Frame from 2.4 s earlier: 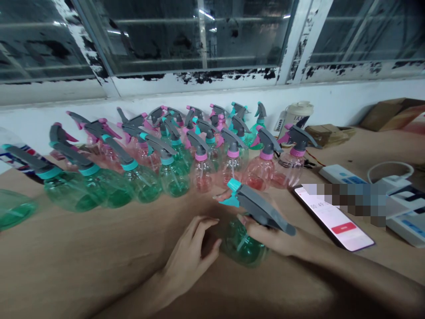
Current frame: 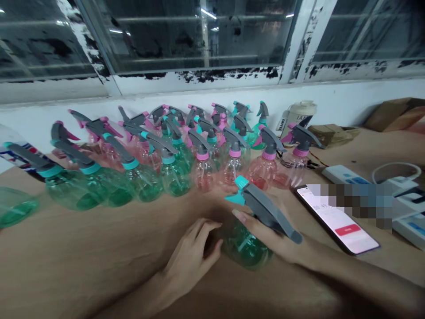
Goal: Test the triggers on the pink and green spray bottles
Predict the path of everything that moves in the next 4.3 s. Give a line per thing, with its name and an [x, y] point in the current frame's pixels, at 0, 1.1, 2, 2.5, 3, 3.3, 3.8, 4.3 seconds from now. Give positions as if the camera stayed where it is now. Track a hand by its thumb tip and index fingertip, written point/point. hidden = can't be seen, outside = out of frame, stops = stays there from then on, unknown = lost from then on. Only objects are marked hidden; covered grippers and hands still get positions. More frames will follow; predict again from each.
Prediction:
right hand: [237, 215]/[237, 213] [234, 217]/[236, 214] [236, 215]/[246, 218] [236, 214]/[234, 208] [236, 218]/[234, 216] [238, 217]/[244, 220] [240, 217]/[232, 213] [235, 222]/[229, 211]

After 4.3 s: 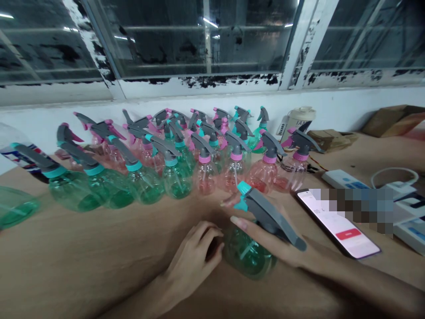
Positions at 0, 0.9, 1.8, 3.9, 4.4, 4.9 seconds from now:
green spray bottle: [252, 241] [251, 241] [250, 240] [16, 236] [26, 208] [27, 205]
left hand: [218, 245]/[224, 241] [218, 245]/[225, 240] [218, 244]/[224, 238] [18, 254]/outside [33, 217]/outside unknown
right hand: [238, 224]/[232, 213] [239, 219]/[235, 214] [236, 221]/[241, 221] [172, 318]/[169, 309] [165, 318]/[161, 315] [184, 311]/[180, 307]

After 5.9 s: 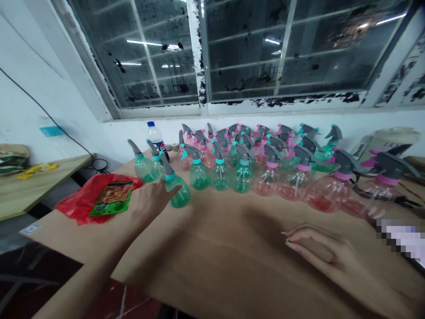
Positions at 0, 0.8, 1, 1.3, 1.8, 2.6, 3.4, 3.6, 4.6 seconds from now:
green spray bottle: [175, 187] [309, 239] [323, 239] [316, 223] [304, 213] [308, 216] [309, 217] [311, 218] hidden
left hand: [180, 186]/[165, 188] [319, 272]/[285, 231] [321, 275]/[298, 230] [282, 234]/[280, 216] [270, 234]/[270, 215] stops

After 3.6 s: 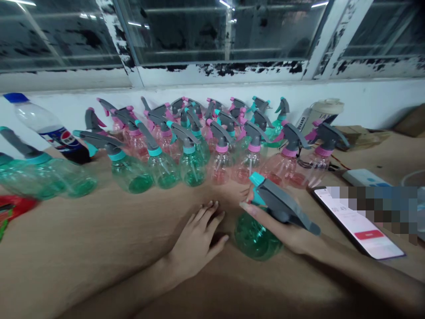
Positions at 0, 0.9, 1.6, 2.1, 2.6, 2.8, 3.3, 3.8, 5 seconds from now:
green spray bottle: [260, 226] hidden [256, 236] [256, 235] [259, 239] [260, 240] [257, 239] [257, 239] [113, 254]
left hand: [225, 237]/[224, 214] [224, 237]/[223, 214] [224, 238]/[223, 215] [224, 238]/[224, 214] [224, 237]/[224, 214] [224, 237]/[224, 214] [223, 238]/[224, 216] [223, 237]/[224, 215] [121, 268]/[108, 239]

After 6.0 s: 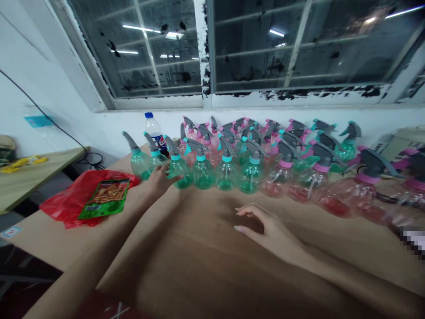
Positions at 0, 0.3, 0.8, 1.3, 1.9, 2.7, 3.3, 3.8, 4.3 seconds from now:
green spray bottle: [203, 168] [203, 168] [203, 170] [234, 221] [348, 268] [334, 242] [332, 239] [334, 239] [337, 238]
left hand: [181, 176]/[173, 164] [183, 172]/[171, 160] [211, 169]/[194, 163] [242, 231]/[226, 212] outside/[324, 258] [255, 214]/[259, 207] stops
right hand: [241, 229]/[240, 217] [253, 235]/[251, 223] [275, 255]/[270, 244] [288, 261]/[281, 226] [341, 239]/[344, 215] [320, 215]/[321, 209] [320, 212]/[333, 215] [319, 214]/[324, 206] [323, 218]/[318, 203]

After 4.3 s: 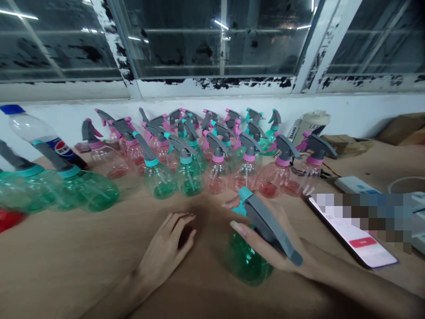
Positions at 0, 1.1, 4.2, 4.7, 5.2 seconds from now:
green spray bottle: [250, 249] [253, 252] hidden [254, 262] [257, 263]
right hand: [237, 229]/[232, 213] [238, 231]/[236, 221] unknown

